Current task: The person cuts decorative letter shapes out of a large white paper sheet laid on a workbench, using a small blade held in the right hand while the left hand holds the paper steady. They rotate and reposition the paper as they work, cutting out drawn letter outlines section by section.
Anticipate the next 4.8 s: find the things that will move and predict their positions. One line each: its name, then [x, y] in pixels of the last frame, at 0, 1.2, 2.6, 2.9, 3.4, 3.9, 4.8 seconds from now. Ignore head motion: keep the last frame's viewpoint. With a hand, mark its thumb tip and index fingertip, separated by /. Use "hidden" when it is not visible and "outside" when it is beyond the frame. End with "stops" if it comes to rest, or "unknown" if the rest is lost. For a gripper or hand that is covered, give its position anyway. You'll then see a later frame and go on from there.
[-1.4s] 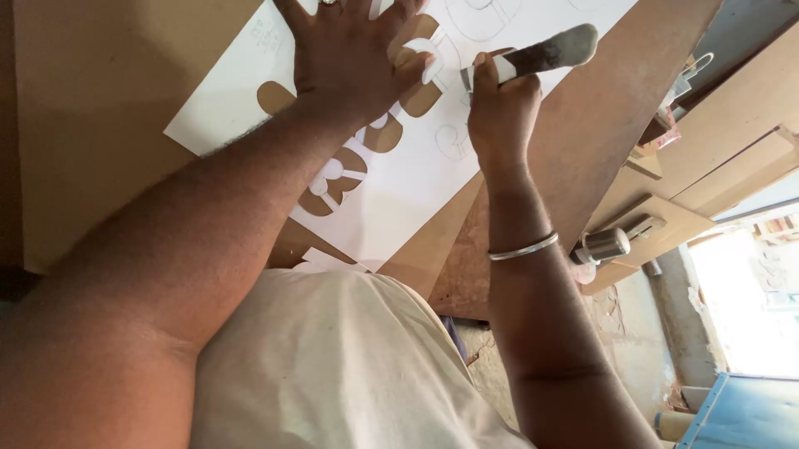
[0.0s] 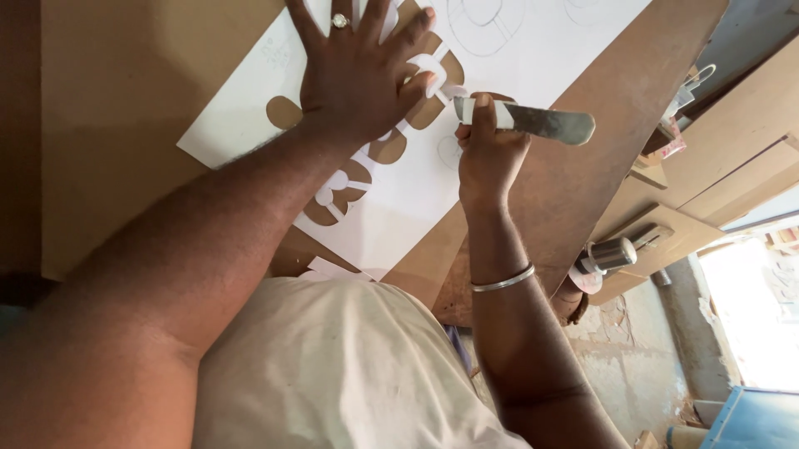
large white paper stencil sheet: [431, 81] [448, 106] [438, 104] [438, 104] [438, 104] [438, 104] [441, 110]
metal cutting blade with white tape: [524, 120] [519, 142] [523, 136] [520, 143] [538, 137] [534, 119] [501, 206]
left hand: [427, 73]/[422, 3] [388, 132]/[430, 91] [388, 128]/[434, 83] [386, 129]/[435, 83] [384, 127]/[433, 85] [389, 130]/[437, 79] [388, 131]/[449, 84]
right hand: [483, 95]/[472, 102] [477, 119]/[474, 118] [479, 130]/[477, 138] [476, 138]/[476, 146] [495, 119]/[491, 126] [490, 114]/[485, 123] [467, 176]/[466, 170]

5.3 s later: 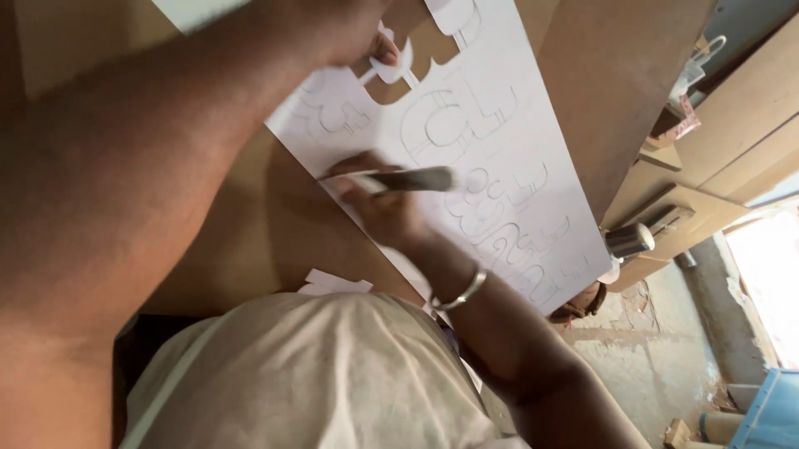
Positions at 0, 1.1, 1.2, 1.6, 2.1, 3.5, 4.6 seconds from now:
metal cutting blade with white tape: [393, 181] [490, 63] [494, 70] [505, 71] [514, 71] [525, 134] [537, 94]
left hand: [398, 6]/[396, 40] [414, 98]/[387, 37] [414, 100]/[388, 33] [416, 95]/[387, 34] [416, 96]/outside [409, 106]/outside [428, 149]/[441, 94]
right hand: [341, 187]/[334, 178] [447, 79]/[452, 86] [451, 86]/[454, 91] [459, 93]/[464, 94] [460, 74]/[464, 86] [487, 106]/[484, 104] [496, 76]/[488, 82]

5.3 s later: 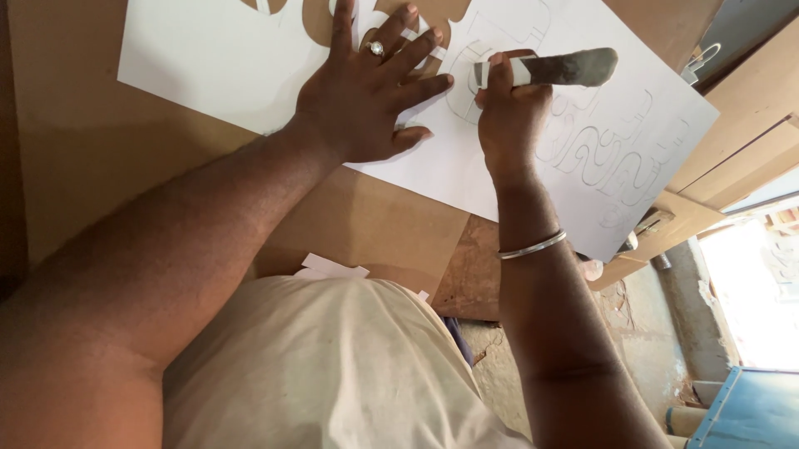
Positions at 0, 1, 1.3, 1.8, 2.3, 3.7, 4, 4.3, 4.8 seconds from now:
metal cutting blade with white tape: [544, 71] [538, 75] [538, 78] [536, 77] [558, 70] [534, 59] [530, 61] [527, 61] [521, 67]
left hand: [428, 134]/[444, 80] [429, 134]/[448, 77] [429, 135]/[449, 78] [429, 137]/[448, 78] [428, 136]/[439, 71] [432, 130]/[443, 65] stops
right hand: [499, 57]/[493, 64] [488, 66]/[486, 75] [487, 74]/[486, 84] [490, 84]/[488, 83] [511, 58]/[504, 66] [486, 49]/[479, 57] [480, 54]/[476, 61] [477, 57]/[473, 68] [470, 66]/[471, 79]

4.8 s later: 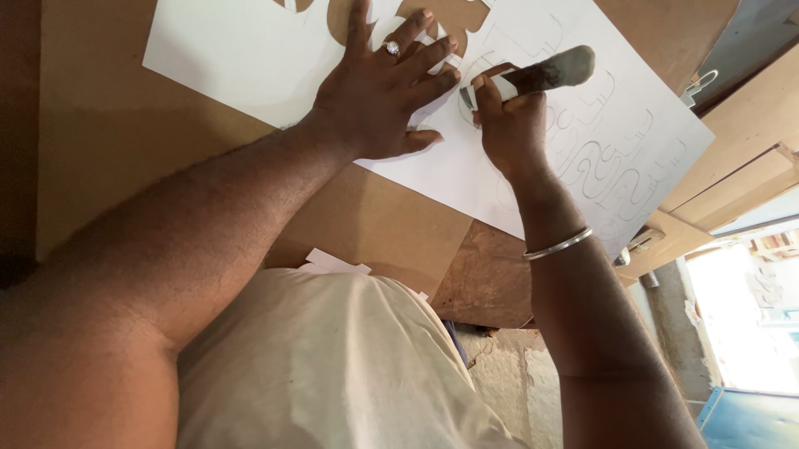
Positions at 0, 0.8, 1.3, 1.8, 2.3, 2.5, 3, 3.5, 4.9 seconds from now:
large white paper stencil sheet: [456, 69] [456, 69] [456, 69] [456, 69] [456, 69] [456, 69] [456, 69] [450, 80] [440, 91]
metal cutting blade with white tape: [527, 80] [520, 87] [514, 98] [513, 94] [550, 123] [540, 124] [534, 138] [519, 169] [529, 92]
left hand: [438, 137]/[452, 71] [436, 136]/[450, 73] [434, 137]/[450, 74] [434, 135]/[450, 72] [433, 137]/[449, 74] [432, 136]/[448, 72] [436, 140]/[445, 74] [426, 141]/[439, 86] [424, 127]/[434, 79]
right hand: [477, 76]/[477, 88] [475, 103]/[473, 99] [477, 115]/[477, 112] [474, 123]/[480, 119] [502, 111]/[503, 112] [498, 107]/[495, 111] [485, 122]/[482, 125] [481, 143]/[480, 137] [488, 70]/[479, 75]

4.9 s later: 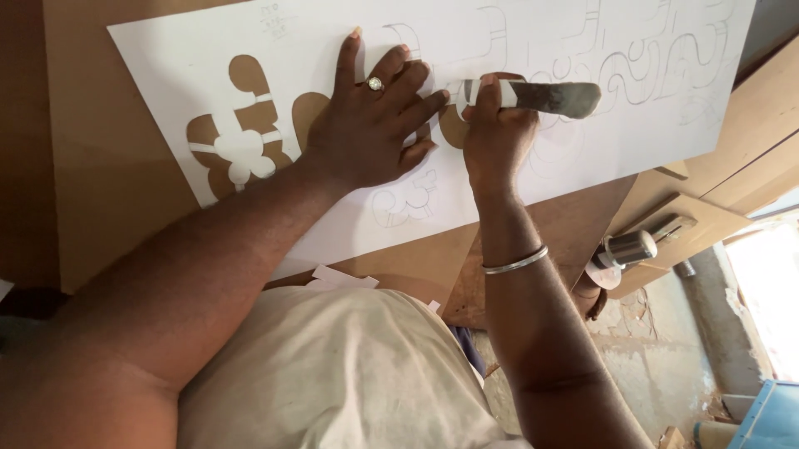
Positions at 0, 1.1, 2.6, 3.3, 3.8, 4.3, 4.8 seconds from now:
metal cutting blade with white tape: [531, 96] [534, 80] [520, 87] [511, 93] [510, 74] [511, 64] [510, 40]
left hand: [428, 139]/[434, 92] [429, 137]/[434, 89] [431, 134]/[427, 89] [430, 121]/[416, 56] [421, 113]/[427, 50] [425, 101]/[424, 46] [416, 100]/[419, 50]
right hand: [488, 78]/[479, 83] [486, 70]/[478, 80] [472, 77]/[465, 86] [465, 87]/[460, 95] [460, 64]/[456, 74] [463, 53]/[459, 62] [461, 42]/[459, 51]

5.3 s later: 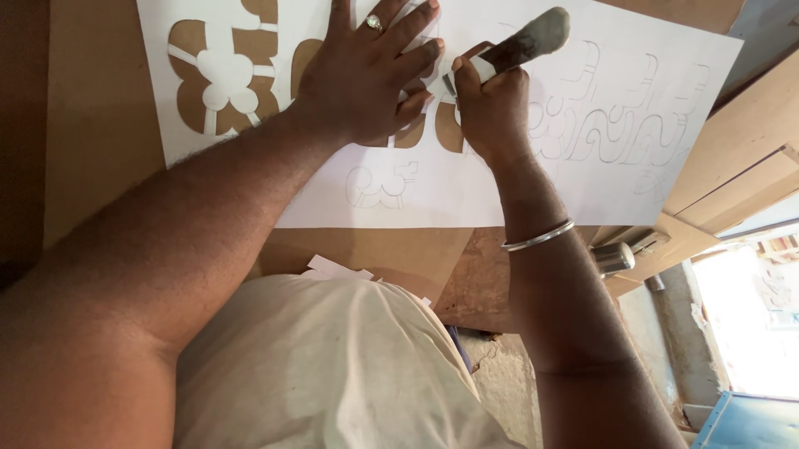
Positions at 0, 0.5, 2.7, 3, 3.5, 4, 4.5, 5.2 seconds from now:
large white paper stencil sheet: [432, 107] [432, 107] [509, 101] [505, 99] [492, 99] stops
metal cutting blade with white tape: [506, 54] [543, 108] [716, 41] [689, 86] [552, 25] outside outside [555, 3]
left hand: [431, 97]/[427, 44] [427, 99]/[434, 45] [440, 96]/[447, 19] [444, 117]/[456, 58] [453, 110]/[460, 46] [446, 110]/[453, 33] stops
right hand: [457, 61]/[456, 71] [485, 94]/[484, 95] [694, 57]/[677, 60] [649, 54]/[646, 48] [508, 15]/[502, 22] outside/[492, 2] outside/[490, 0] [495, 1]/[487, 22]

